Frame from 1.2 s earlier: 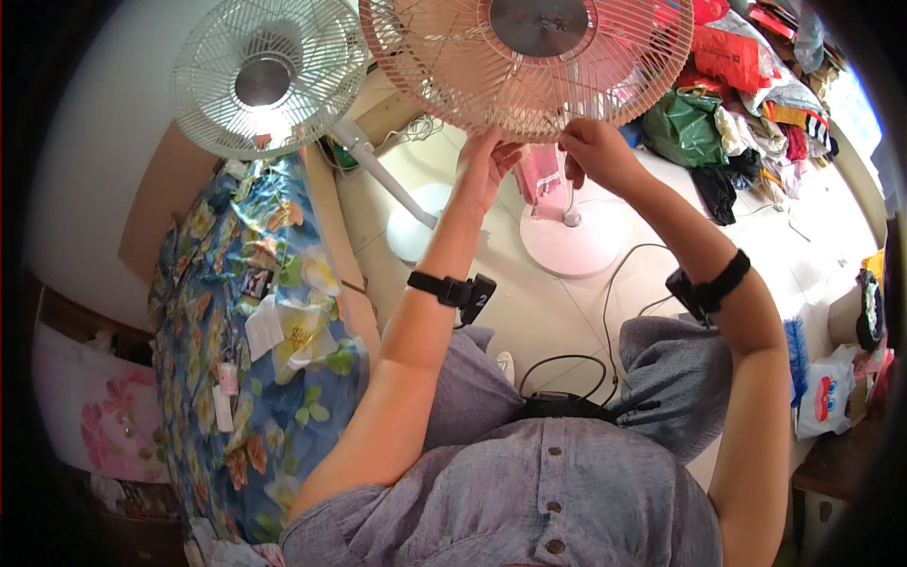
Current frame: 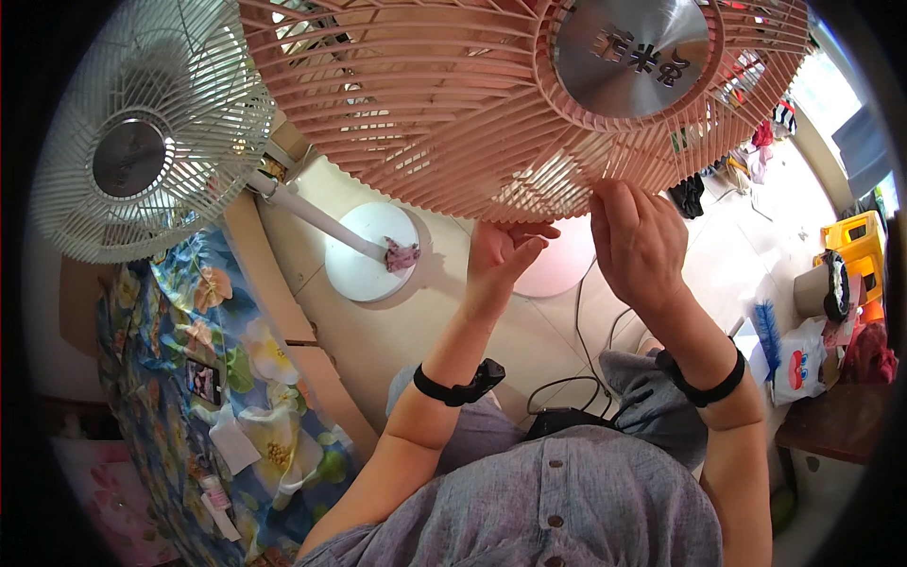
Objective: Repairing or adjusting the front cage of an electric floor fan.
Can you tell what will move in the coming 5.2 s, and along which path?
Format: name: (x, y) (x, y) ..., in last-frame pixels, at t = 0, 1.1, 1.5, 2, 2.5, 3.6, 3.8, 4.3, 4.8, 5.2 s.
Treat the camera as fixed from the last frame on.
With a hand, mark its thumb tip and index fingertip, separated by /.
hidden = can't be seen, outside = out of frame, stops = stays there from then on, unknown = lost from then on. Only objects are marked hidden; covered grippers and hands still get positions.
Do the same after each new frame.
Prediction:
small thin screwdriver: hidden hidden hidden (575, 229) (601, 231) (626, 209) (611, 215) (607, 212) (612, 213) (615, 213)
left hand: (543, 240)/(527, 196) (544, 253)/(535, 206) (539, 255)/(530, 206) (526, 251)/(524, 202) (512, 250)/(517, 199) (511, 252)/(520, 198) stops
right hand: (594, 204)/(599, 196) (590, 221)/(591, 210) (582, 223)/(586, 219) (592, 244)/(598, 241) (618, 244)/(629, 249) (639, 217)/(650, 218) (616, 227)/(627, 228) (618, 224)/(628, 224) (622, 217)/(627, 208) (619, 214)/(628, 216)

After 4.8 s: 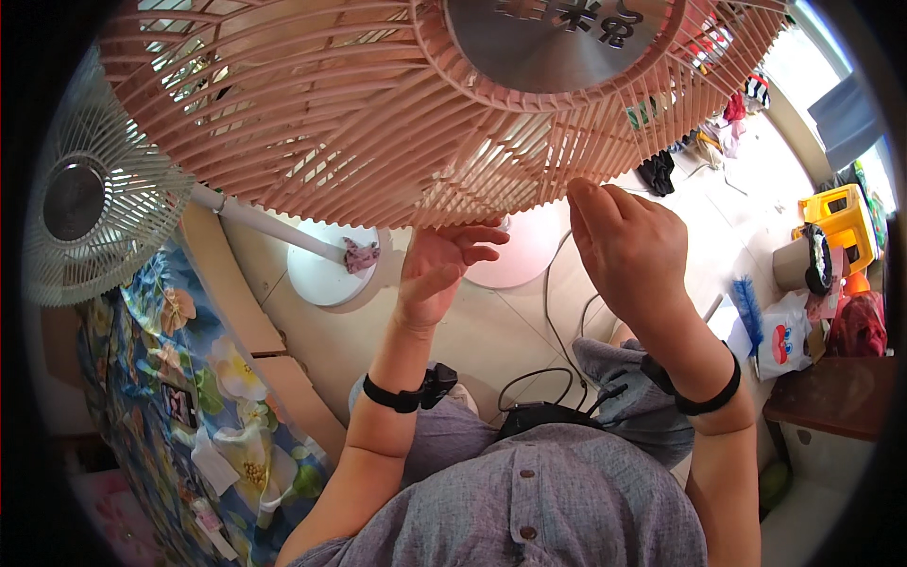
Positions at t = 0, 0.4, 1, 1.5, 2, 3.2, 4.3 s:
small thin screwdriver: (567, 203) (571, 203) (577, 203) (598, 195) (579, 198) (551, 253) (526, 237)
right hand: (579, 207)/(583, 197) (575, 204)/(586, 207) (598, 217)/(609, 220) (622, 205)/(633, 206) (592, 200)/(604, 203) (563, 243)/(564, 237) (531, 263)/(531, 253)

